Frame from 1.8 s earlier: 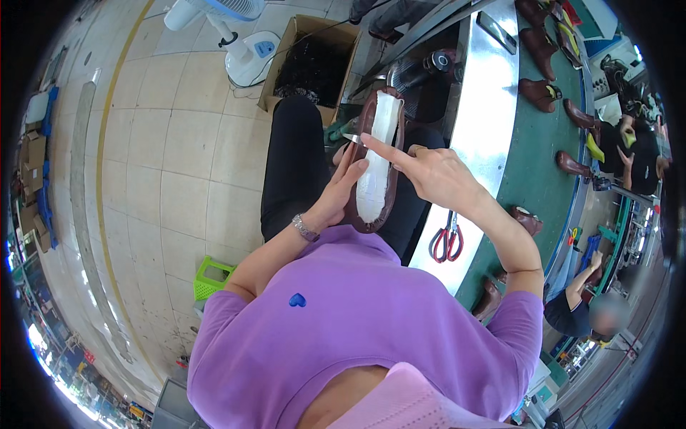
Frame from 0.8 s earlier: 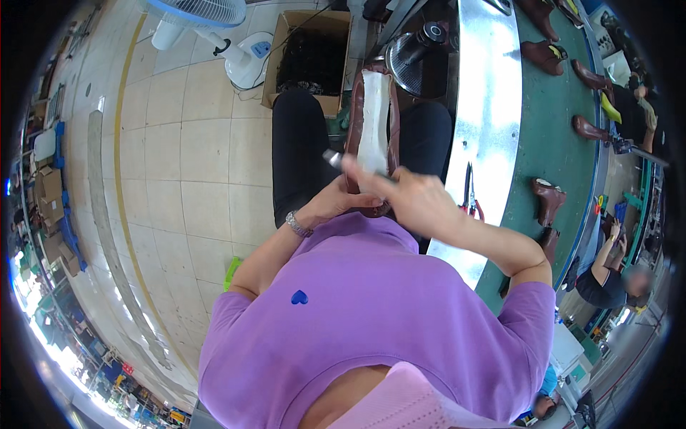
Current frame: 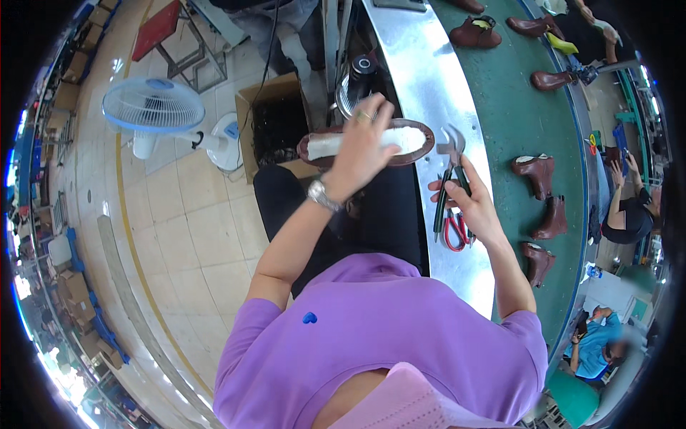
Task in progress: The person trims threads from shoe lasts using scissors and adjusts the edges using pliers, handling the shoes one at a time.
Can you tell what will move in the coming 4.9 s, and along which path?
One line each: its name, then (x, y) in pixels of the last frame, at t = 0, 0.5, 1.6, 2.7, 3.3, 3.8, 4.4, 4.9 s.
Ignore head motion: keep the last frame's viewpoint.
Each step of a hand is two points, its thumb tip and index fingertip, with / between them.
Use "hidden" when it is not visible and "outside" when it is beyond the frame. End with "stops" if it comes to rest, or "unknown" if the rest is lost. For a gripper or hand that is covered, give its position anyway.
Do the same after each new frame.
brown leather boot on last: (367, 143) (368, 140) (356, 137) (337, 135) (332, 133) (336, 136) (347, 131) (340, 185)
green-handled lasting pliers: (450, 169) (404, 148) (409, 107) (383, 114) (370, 120) (347, 126) (356, 104) (397, 169)
left hand: (397, 145)/(391, 106) (370, 161)/(366, 123) (371, 163)/(366, 129) (377, 157)/(369, 129) (359, 151)/(350, 119) (346, 161)/(330, 125) (327, 207)/(287, 177) (338, 177)/(333, 164)
right hand: (451, 182)/(459, 153) (404, 159)/(393, 124) (414, 129)/(414, 90) (404, 143)/(389, 104) (391, 147)/(380, 107) (372, 150)/(360, 111) (370, 122)/(355, 91) (408, 187)/(401, 154)

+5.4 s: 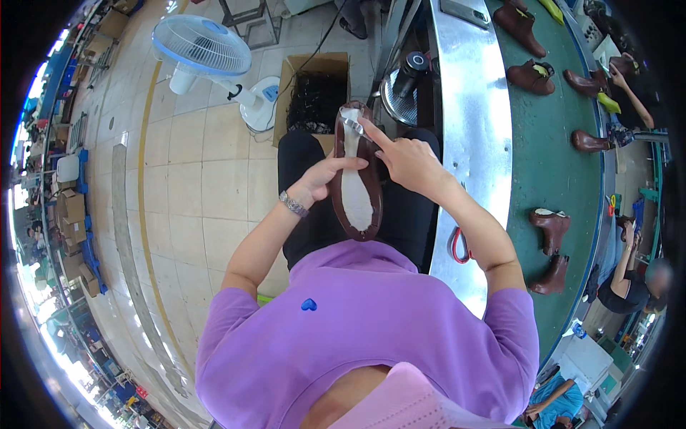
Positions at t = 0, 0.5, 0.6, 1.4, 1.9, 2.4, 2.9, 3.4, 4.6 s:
brown leather boot on last: (357, 172) (323, 158) (333, 138) (365, 186) (395, 142) (547, 169) (555, 187) stops
brown leather boot on last: (531, 77) (531, 77) (531, 77) (531, 77) (531, 77) (531, 77) (529, 82) (539, 120) (365, 186)
green-handled lasting pliers: (367, 134) (458, 182) (449, 186) (468, 162) (479, 172) stops
left hand: (363, 167)/(365, 152) (330, 181)/(337, 134) (337, 191)/(327, 117) (366, 233)/(353, 161) (392, 191)/(393, 160) (497, 196)/(558, 221) (511, 199)/(565, 211) (426, 330)/(436, 334) (357, 214)/(357, 156)
right hand: (387, 153)/(371, 112) (454, 185)/(462, 167) (456, 187)/(448, 179) (468, 178)/(474, 153) (403, 228)/(428, 166) (534, 169)/(554, 181) (521, 73)/(531, 76) (575, 104)/(572, 109) (374, 149)/(375, 160)

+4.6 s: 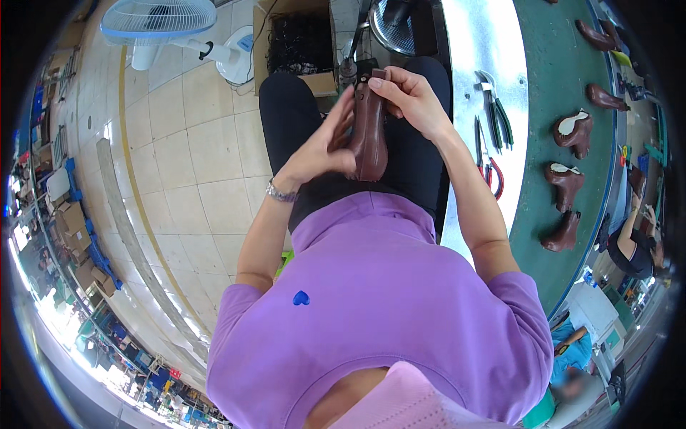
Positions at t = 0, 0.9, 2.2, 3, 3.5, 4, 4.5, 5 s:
brown leather boot on last: (368, 127) (339, 105) (367, 109) stops
green-handled lasting pliers: (494, 109) (490, 98) (394, 66) (359, 27) (350, 7) (359, 24) (346, 20) (467, 44)
black thread: hidden (328, 119) (354, 69) stops
left hand: (361, 158)/(353, 91) (336, 134)/(333, 105) (347, 48)/(349, 37) (346, 61)/(352, 46) (344, 51)/(335, 46) (347, 51)/(336, 45) (343, 55)/(329, 49) (338, 54)/(325, 48)
right hand: (374, 82)/(376, 94) (475, 96)/(486, 83) (401, 78)/(396, 44) (400, 47)/(377, 6) (397, 33)/outside (405, 53)/(374, 4) (394, 38)/outside (462, 66)/(472, 28)

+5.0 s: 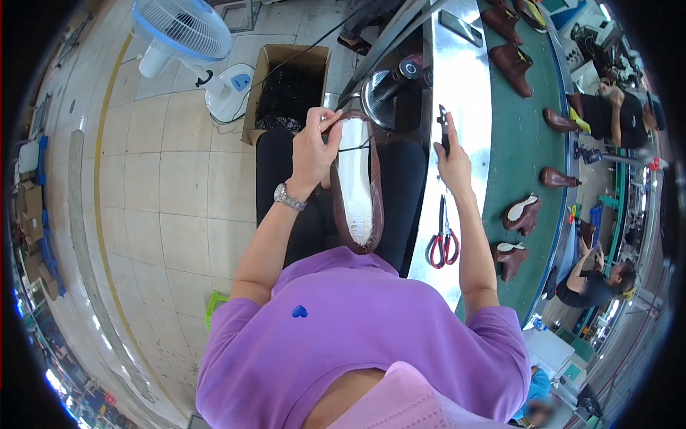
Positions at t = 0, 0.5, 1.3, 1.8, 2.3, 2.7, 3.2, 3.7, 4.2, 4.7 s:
green-handled lasting pliers: (444, 131) (464, 173) (464, 173) (464, 173) (464, 171) (456, 187) (363, 195) (363, 204) (342, 149) (342, 178)
red-handled scissors: (443, 236) (446, 235) (390, 203) (438, 231) (436, 239) stops
black thread: (355, 148) (355, 148) (355, 148) (321, 172) (257, 222) hidden hidden hidden hidden hidden
left hand: (338, 126)/(328, 118) (332, 126)/(326, 105) (354, 194)/(317, 157) (354, 151)/(356, 136) (264, 190)/(260, 182) (300, 126)/(283, 112) (339, 190)/(328, 202) (346, 158)/(350, 143) (357, 165)/(352, 144) (347, 190)/(352, 171)
right hand: (434, 147)/(450, 116) (437, 249)/(451, 245) (382, 203)/(377, 235) (423, 245)/(435, 243) (454, 173)/(468, 168) (457, 178)/(450, 174) (390, 204)/(365, 175) (391, 213)/(370, 176) (379, 155)/(343, 134) (389, 178)/(346, 165)

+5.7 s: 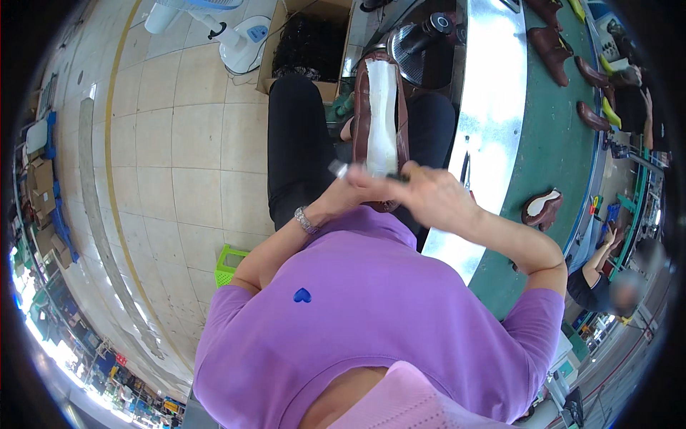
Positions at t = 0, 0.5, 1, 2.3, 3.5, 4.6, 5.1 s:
brown leather boot on last: (379, 129) (393, 124) (425, 85) (420, 82) (428, 81) (431, 81) (434, 78)
green-handled lasting pliers: (364, 175) (426, 168) (490, 139) (481, 70) (464, 62) (433, 71) (417, 61)
left hand: (386, 194)/(391, 174) (411, 211)/(414, 182) (440, 68)/(427, 64) (414, 107)/(424, 76) (422, 107)/(426, 79) (402, 106)/(405, 67) (380, 111)/(362, 55)
right hand: (401, 187)/(361, 169) (437, 191)/(414, 159) (465, 143)/(469, 119) (461, 95)/(473, 63) (449, 101)/(460, 61) (433, 102)/(442, 60) (417, 98)/(426, 56)

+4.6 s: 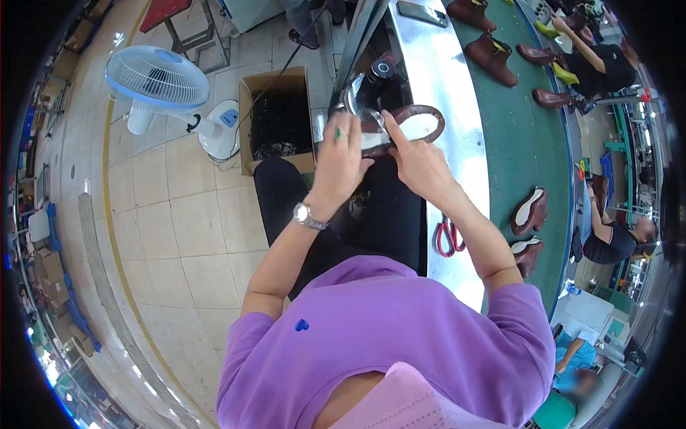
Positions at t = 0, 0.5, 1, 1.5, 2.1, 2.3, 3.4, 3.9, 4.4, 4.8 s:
brown leather boot on last: (384, 133) (383, 130) (378, 134) (359, 187) (386, 162) (400, 171) (472, 150) (541, 167) stops
brown leather boot on last: (491, 58) (491, 58) (491, 58) (491, 58) (491, 58) (491, 58) (491, 58) (491, 58) (495, 71) (509, 100)
green-handled lasting pliers: (381, 125) (364, 122) (398, 80) (446, 166) (465, 159) stops
left hand: (369, 161)/(361, 125) (351, 172)/(320, 127) (365, 211)/(330, 174) (356, 183)/(345, 165) (361, 227)/(336, 150) (370, 229)/(354, 149) (448, 144)/(447, 125) (385, 200)/(384, 195) (341, 210)/(340, 199) (367, 192)/(361, 156)
right hand: (394, 148)/(390, 107) (379, 150)/(374, 110) (406, 108)/(401, 85) (440, 181)/(447, 161) (385, 216)/(394, 165) (367, 224)/(379, 170) (420, 197)/(437, 182) (501, 146)/(510, 143) (472, 54)/(477, 55) (529, 83)/(521, 84)

